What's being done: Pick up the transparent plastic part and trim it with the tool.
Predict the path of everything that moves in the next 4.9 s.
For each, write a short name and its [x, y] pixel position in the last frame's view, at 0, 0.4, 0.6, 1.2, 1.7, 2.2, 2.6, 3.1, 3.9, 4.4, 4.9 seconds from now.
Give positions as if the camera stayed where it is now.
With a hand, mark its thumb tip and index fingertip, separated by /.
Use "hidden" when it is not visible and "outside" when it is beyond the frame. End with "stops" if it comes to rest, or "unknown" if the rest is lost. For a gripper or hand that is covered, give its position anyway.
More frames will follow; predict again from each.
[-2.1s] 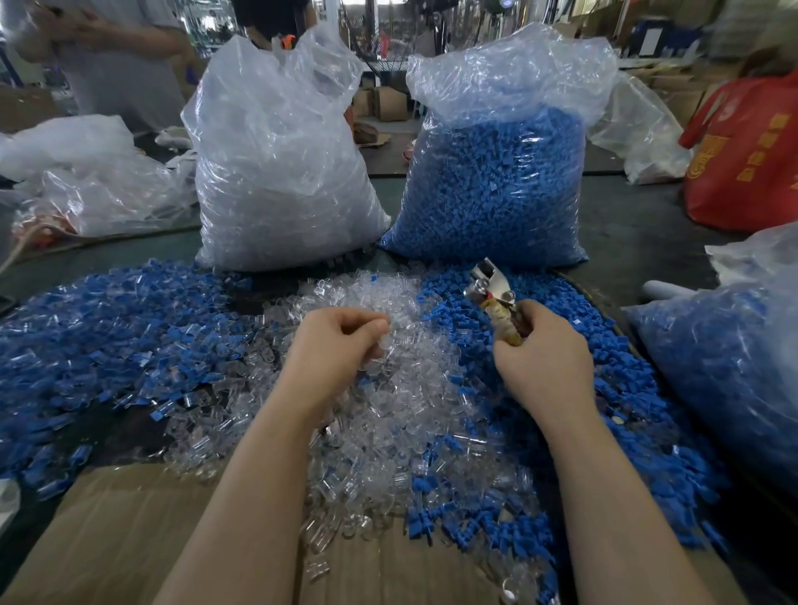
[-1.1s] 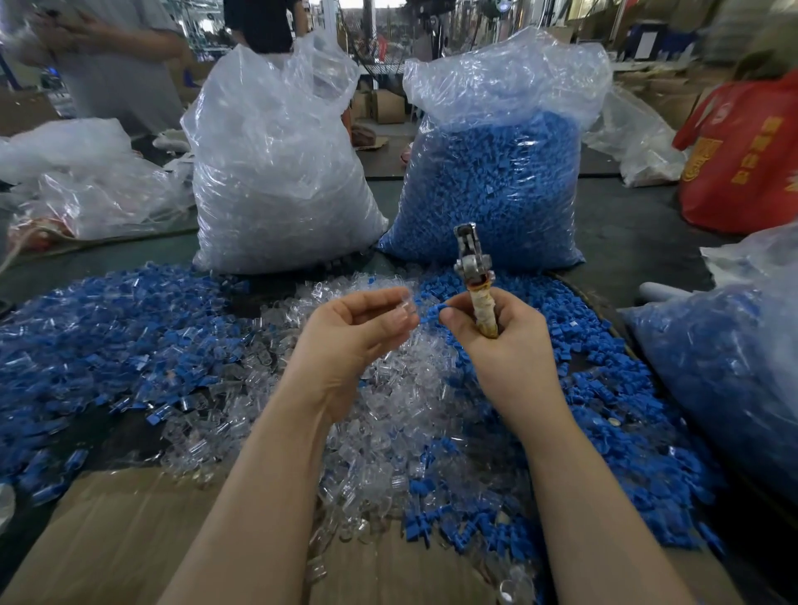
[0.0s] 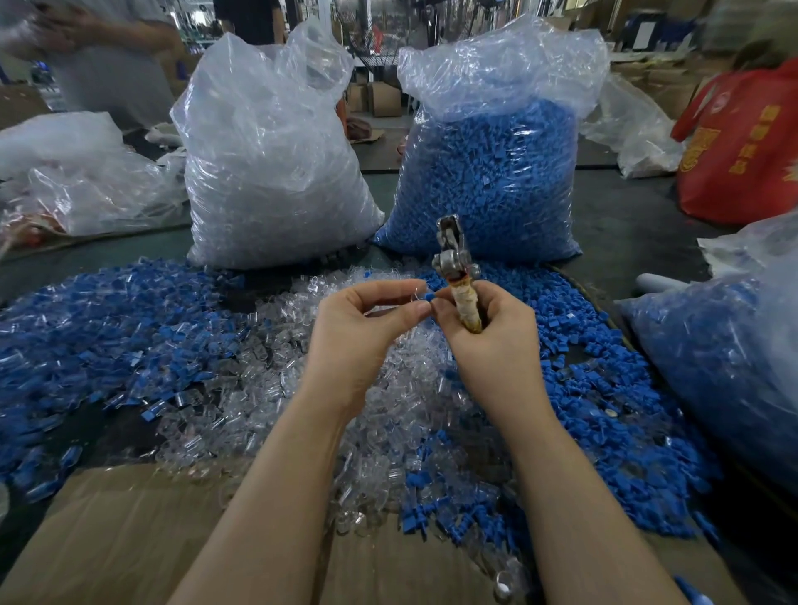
metal pliers with taped handle: [459, 273] [455, 275] [457, 285] [440, 309] [441, 310] [456, 307] [504, 316] [498, 332] [496, 338] [502, 324] [495, 317]
small transparent plastic part: [420, 296] [415, 291] [411, 286] [406, 282] [409, 285] [372, 280] [191, 321] hidden hidden hidden hidden
small transparent plastic part: hidden hidden hidden hidden hidden hidden hidden hidden [375, 361] [385, 319] [391, 304]
left hand: [432, 308]/[424, 286] [419, 305]/[416, 284] [416, 300]/[409, 276] [409, 299]/[399, 273] [415, 299]/[403, 273] [372, 293]/[375, 277] [187, 321]/[197, 311] [338, 322]/[341, 307] [371, 357]/[380, 354] [392, 335]/[385, 315] [388, 321]/[384, 292]
right hand: [434, 297]/[438, 308] [434, 303]/[430, 307] [439, 319]/[437, 319] [436, 342]/[442, 340] [458, 350]/[445, 341] [461, 335]/[469, 336] [516, 342]/[527, 342] [510, 367]/[527, 362] [508, 371]/[523, 370] [511, 355]/[531, 341] [505, 338]/[518, 345]

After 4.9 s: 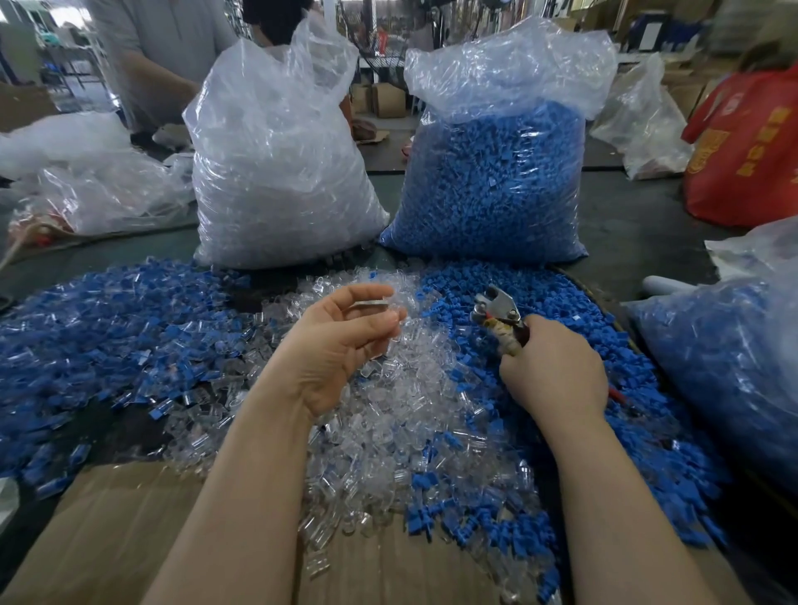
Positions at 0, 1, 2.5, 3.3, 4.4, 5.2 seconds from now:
metal pliers with taped handle: [501, 319] [470, 278] [467, 296] [451, 294] [447, 318] [444, 318]
small transparent plastic part: [398, 306] [419, 301] [411, 290] [429, 309] [411, 296] [413, 293]
left hand: [395, 323]/[391, 294] [431, 329]/[417, 301] [419, 305]/[410, 291] [434, 321]/[430, 314] [413, 311]/[402, 292] [412, 311]/[410, 286]
right hand: [511, 339]/[524, 347] [435, 303]/[447, 309] [454, 329]/[453, 327] [440, 319]/[447, 321] [440, 352]/[441, 343] [459, 351]/[449, 348]

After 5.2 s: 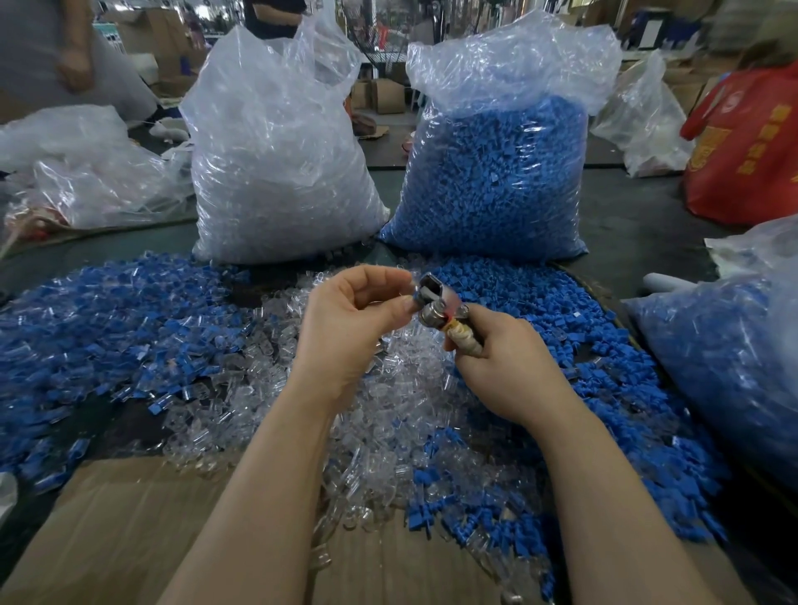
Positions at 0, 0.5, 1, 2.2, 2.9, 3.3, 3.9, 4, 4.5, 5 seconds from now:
metal pliers with taped handle: [445, 314] [513, 307] [519, 320] [502, 312] [487, 276] [476, 274] [464, 282] [463, 281] [466, 281] [458, 287]
small transparent plastic part: [415, 289] [222, 305] hidden hidden hidden hidden hidden hidden hidden hidden
small transparent plastic part: hidden hidden hidden [397, 311] [430, 319] [427, 317] [433, 310] [434, 308] stops
left hand: [414, 307]/[412, 282] [220, 296]/[230, 293] [182, 285]/[198, 277] [408, 323]/[389, 304] [434, 329]/[424, 308] [437, 333]/[425, 297] [438, 332]/[438, 301] [441, 329]/[438, 302] [438, 315]/[430, 295] [434, 318]/[430, 300]
right hand: [460, 347]/[450, 344] [519, 326]/[528, 333] [527, 349]/[539, 345] [508, 335]/[525, 344] [463, 307]/[463, 304] [452, 304]/[458, 298] [443, 310]/[458, 305] [444, 310]/[457, 303] [442, 307]/[448, 308] [442, 316]/[442, 308]

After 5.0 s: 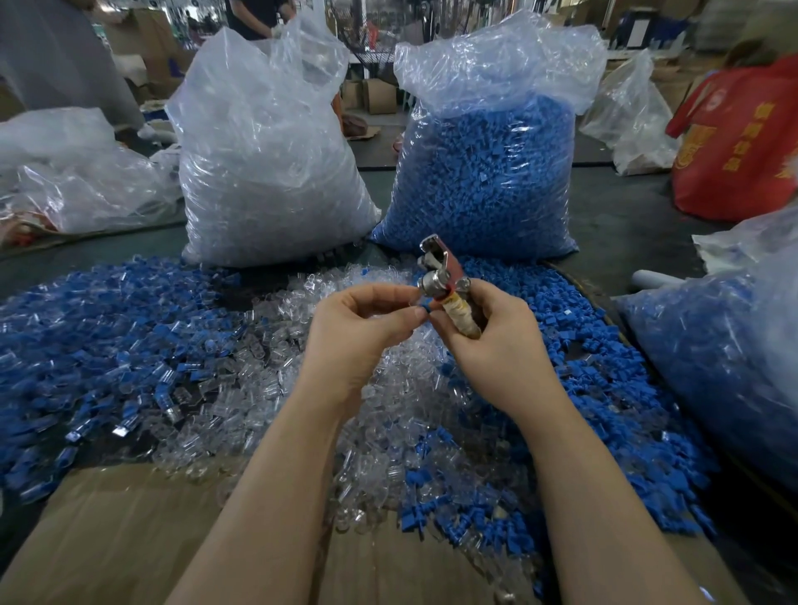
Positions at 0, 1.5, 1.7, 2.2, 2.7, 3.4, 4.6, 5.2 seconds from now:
metal pliers with taped handle: [446, 286] [436, 300] [446, 293] [442, 313] [442, 317] [441, 318] [504, 330] [495, 330]
small transparent plastic part: [423, 302] [420, 316] [419, 307] [408, 292] [409, 295] [406, 295] hidden hidden
left hand: [423, 317]/[419, 299] [419, 328]/[419, 316] [416, 317]/[414, 304] [407, 307]/[398, 287] [410, 311]/[398, 285] [404, 309]/[395, 285] [243, 277]/[252, 275] [366, 356]/[368, 350]
right hand: [431, 315]/[432, 307] [433, 327]/[439, 326] [434, 320]/[438, 318] [429, 342]/[436, 336] [441, 348]/[434, 336] [449, 348]/[441, 349] [513, 359]/[528, 346] [505, 355]/[517, 345]

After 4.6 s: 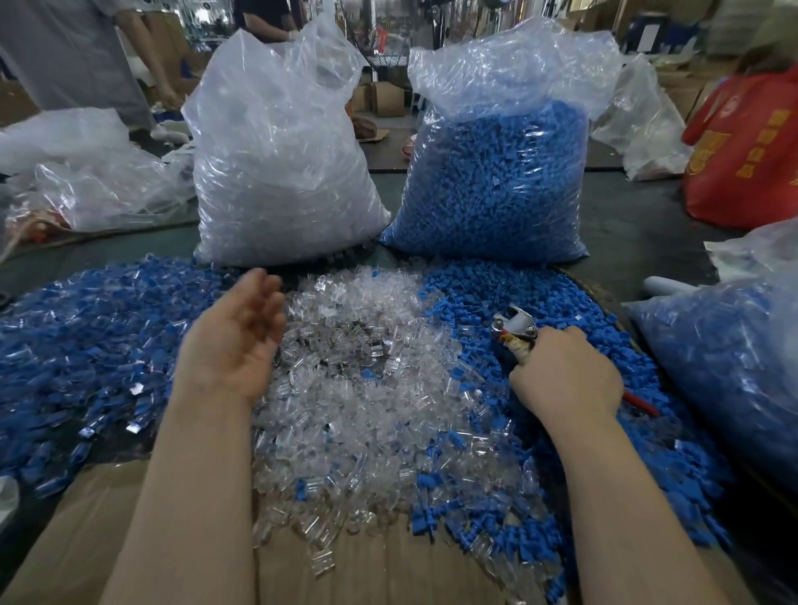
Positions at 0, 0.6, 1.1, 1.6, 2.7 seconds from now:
metal pliers with taped handle: [516, 336] [507, 335] [507, 336] [508, 326] [465, 323]
left hand: [259, 278]/[267, 276] [378, 359]/[380, 353] [378, 354]/[373, 353] [382, 339]/[378, 335] [413, 338]/[412, 326]
right hand: [524, 364]/[541, 352] [516, 361]/[529, 351] [520, 364]/[531, 355] [519, 351]/[531, 348] [470, 342]/[491, 348]

